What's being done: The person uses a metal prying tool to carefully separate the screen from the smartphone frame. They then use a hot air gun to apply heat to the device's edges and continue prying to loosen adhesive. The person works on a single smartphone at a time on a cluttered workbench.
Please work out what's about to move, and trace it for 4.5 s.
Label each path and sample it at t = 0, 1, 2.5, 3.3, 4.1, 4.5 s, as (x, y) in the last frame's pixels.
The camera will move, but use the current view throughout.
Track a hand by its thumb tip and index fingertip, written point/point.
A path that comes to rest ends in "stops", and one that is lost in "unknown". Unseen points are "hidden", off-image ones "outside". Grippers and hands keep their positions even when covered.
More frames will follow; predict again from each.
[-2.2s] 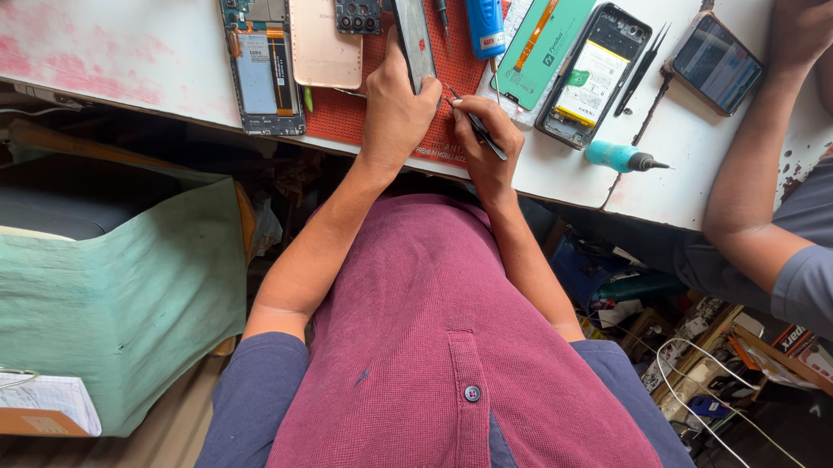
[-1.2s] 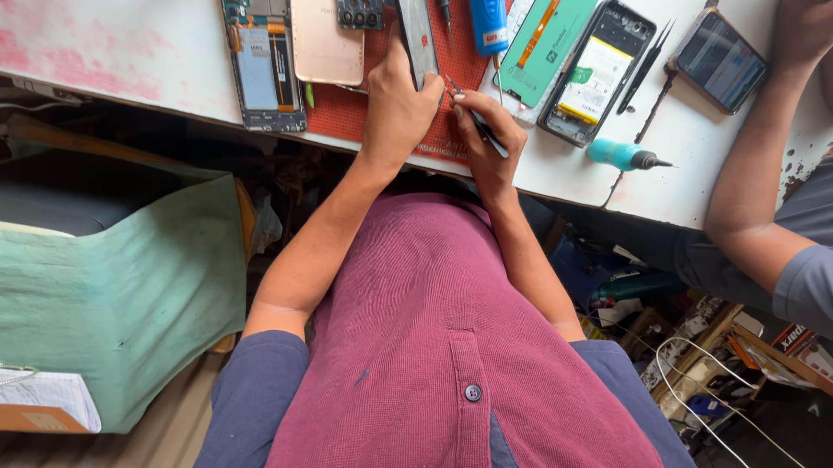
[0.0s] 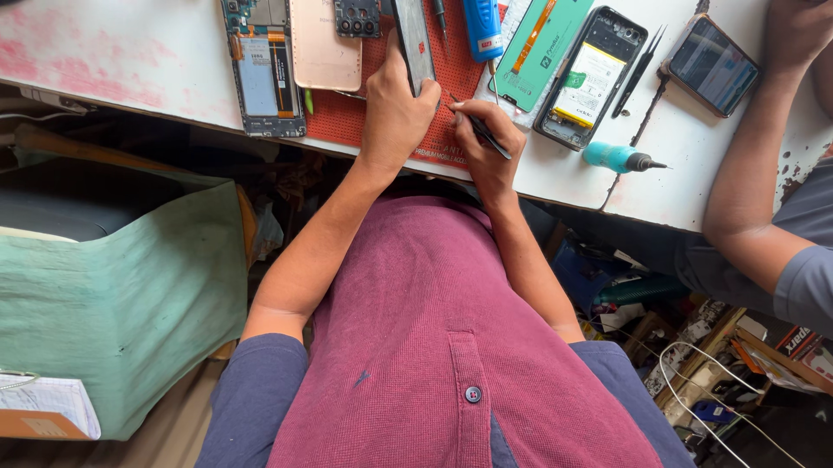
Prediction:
smartphone frame with grey metal plate: (414, 39) (403, 51) (404, 125) stops
left hand: (426, 75)/(415, 35) (422, 90)/(407, 60) (445, 143)/(413, 82) stops

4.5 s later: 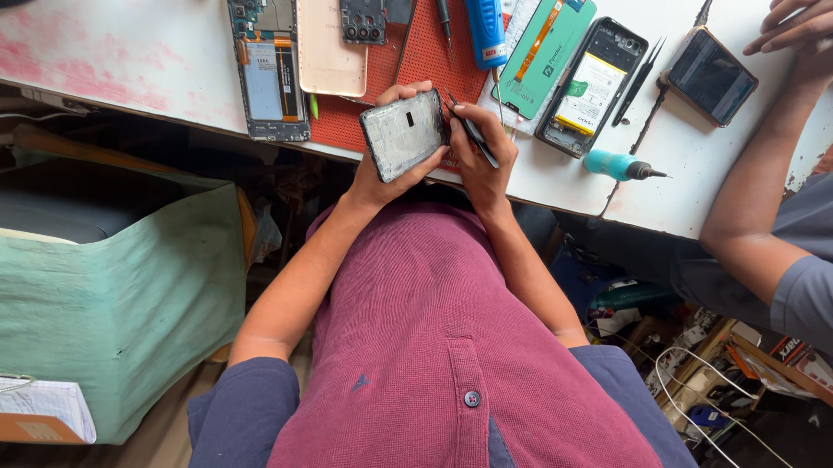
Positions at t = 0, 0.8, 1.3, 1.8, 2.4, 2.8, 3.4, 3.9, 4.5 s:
smartphone frame with grey metal plate: (404, 135) (405, 130) (411, 132) (432, 153) (447, 145) (433, 113) (425, 122) (427, 135) (434, 141)
black metal tweezers: (475, 135) (503, 142) (510, 134) (518, 111) (633, 143) (564, 155) (530, 135) stops
teal squeeze bottle with black nozzle: (617, 165) (617, 165) (617, 165) (617, 165) (617, 165) (617, 165) (608, 164) (513, 132) (494, 122)
left hand: (442, 152)/(414, 92) (453, 148)/(412, 83) (453, 140)/(421, 96) (467, 177)/(444, 114) (451, 134)/(444, 92) (431, 101)/(420, 59) (427, 106)/(411, 56) (427, 120)/(411, 70) (433, 125)/(423, 75)
right hand: (454, 119)/(460, 105) (474, 136)/(477, 117) (478, 126)/(471, 108) (468, 114)/(478, 92) (533, 136)/(544, 115) (503, 166)/(520, 157) (605, 152)/(644, 146) (514, 149)/(541, 126) (492, 134)/(523, 112)

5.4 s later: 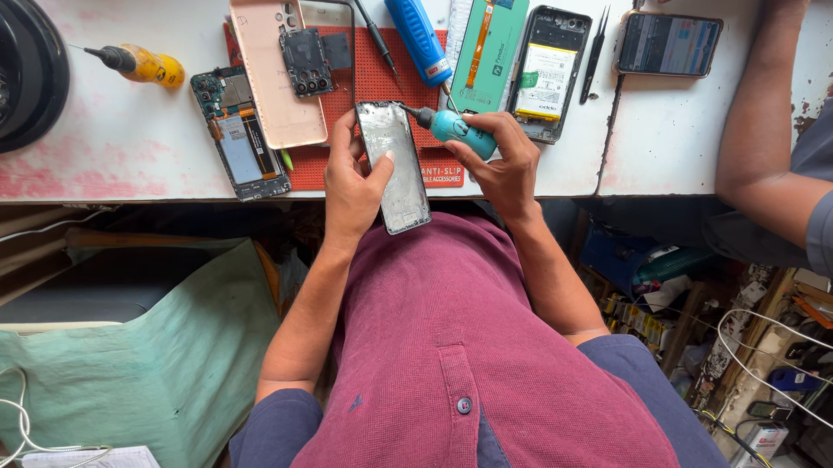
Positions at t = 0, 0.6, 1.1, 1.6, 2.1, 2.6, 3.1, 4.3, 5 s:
smartphone frame with grey metal plate: (393, 166) (390, 167) (388, 161) (387, 157) (385, 150) (384, 139) (378, 132) (374, 121) (372, 119)
teal squeeze bottle with black nozzle: (457, 131) (460, 133) (460, 136) (458, 141) (463, 161) (468, 181) (474, 199) (469, 203) (535, 161)
left hand: (388, 154)/(367, 110) (386, 153)/(365, 110) (384, 149)/(358, 105) (384, 146)/(360, 101) (383, 138)/(360, 96) (381, 127)/(358, 83) (375, 120)/(349, 76) (373, 113)/(346, 68) (371, 112)/(338, 69)
right hand: (446, 145)/(467, 120) (452, 145)/(473, 122) (451, 148)/(472, 125) (449, 153)/(470, 131) (454, 170)/(473, 149) (460, 189)/(479, 168) (465, 209)/(481, 187) (461, 212)/(479, 190) (527, 174)/(555, 148)

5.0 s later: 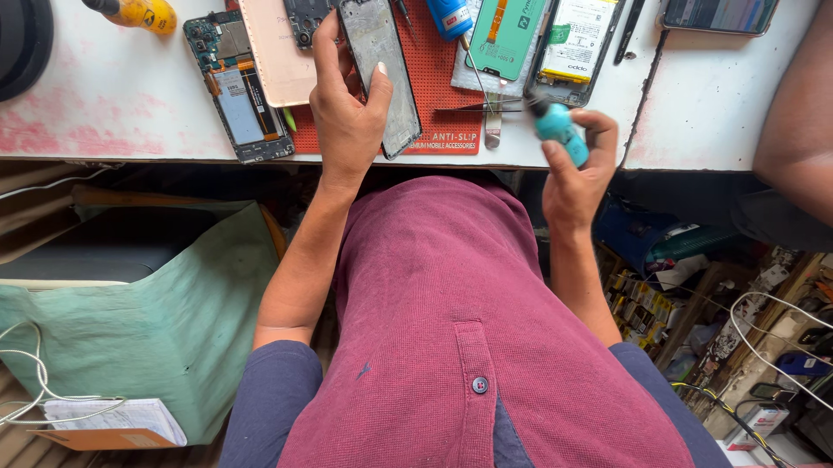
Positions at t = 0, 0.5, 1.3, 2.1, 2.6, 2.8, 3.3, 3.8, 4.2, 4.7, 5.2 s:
smartphone frame with grey metal plate: (380, 75) (370, 75) (363, 95) (373, 115) (383, 136) stops
black metal tweezers: (476, 108) (476, 108) (467, 107) (464, 120) (470, 121) (470, 123) (467, 127) (477, 124) (470, 135) (467, 140) (457, 124)
teal squeeze bottle with black nozzle: (557, 129) (648, 92) (633, 92) stops
left hand: (379, 68)/(343, 15) (372, 80)/(327, 50) (368, 103)/(321, 86) (383, 133)/(332, 97) (420, 158)/(346, 124) (435, 171)/(323, 110) (441, 171)/(349, 89) (441, 160)/(354, 80) (441, 155)/(355, 80) stops
right hand: (547, 144)/(580, 115) (623, 99)/(672, 83) (468, 115)/(457, 90) (439, 121)/(442, 107) (447, 119)/(444, 103) (447, 120)/(443, 105) (445, 122)/(442, 108) (450, 119)/(455, 105) (441, 132)/(447, 114) (441, 131)/(442, 118) (431, 115)/(430, 103)

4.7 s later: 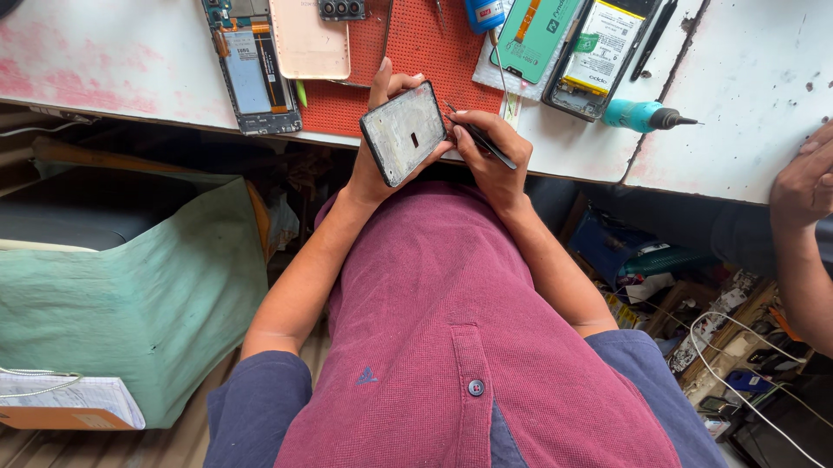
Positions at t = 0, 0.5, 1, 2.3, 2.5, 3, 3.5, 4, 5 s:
smartphone frame with grey metal plate: (404, 133) (404, 132) (401, 133) (399, 131) (400, 132) (400, 132) (392, 124) stops
black metal tweezers: (484, 140) (478, 123) (481, 132) (478, 131) (479, 131) (478, 126) (474, 102) stops
right hand: (458, 128)/(461, 115) (450, 110)/(452, 98) (454, 117)/(454, 105) (453, 116)/(451, 105) (453, 116)/(452, 105) (451, 113)/(450, 100) (449, 93)/(449, 80) stops

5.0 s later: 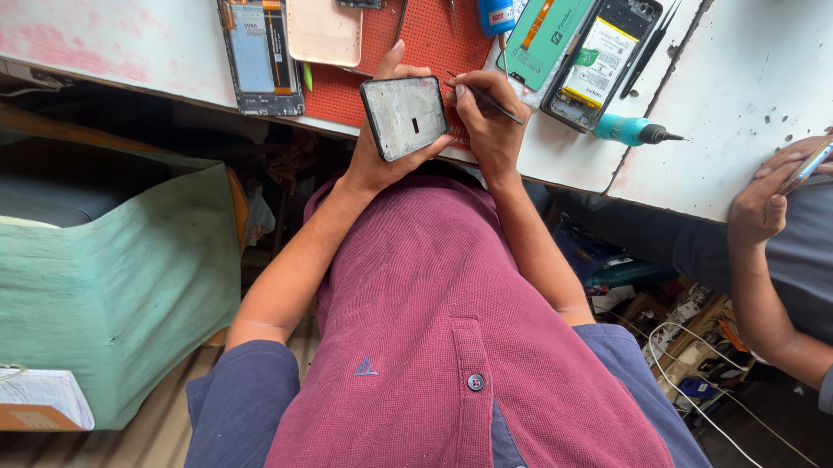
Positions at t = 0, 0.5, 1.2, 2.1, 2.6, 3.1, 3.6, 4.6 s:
smartphone frame with grey metal plate: (405, 117) (407, 123) (406, 124) (407, 124) (406, 124) (400, 116) (398, 117) (425, 62)
black metal tweezers: (487, 99) (485, 108) (485, 105) (487, 114) (486, 123) (488, 106) (492, 100) (498, 138)
left hand: (451, 145)/(401, 52) (452, 145)/(406, 55) (451, 148)/(405, 62) (451, 146)/(405, 59) (451, 145)/(405, 59) (450, 145)/(396, 50) (447, 145)/(392, 57) (430, 70)/(409, 3)
right hand: (461, 89)/(460, 82) (462, 96)/(459, 91) (461, 96)/(459, 90) (463, 104)/(461, 96) (463, 111)/(461, 104) (464, 98)/(464, 89) (462, 88)/(463, 81) (471, 130)/(479, 123)

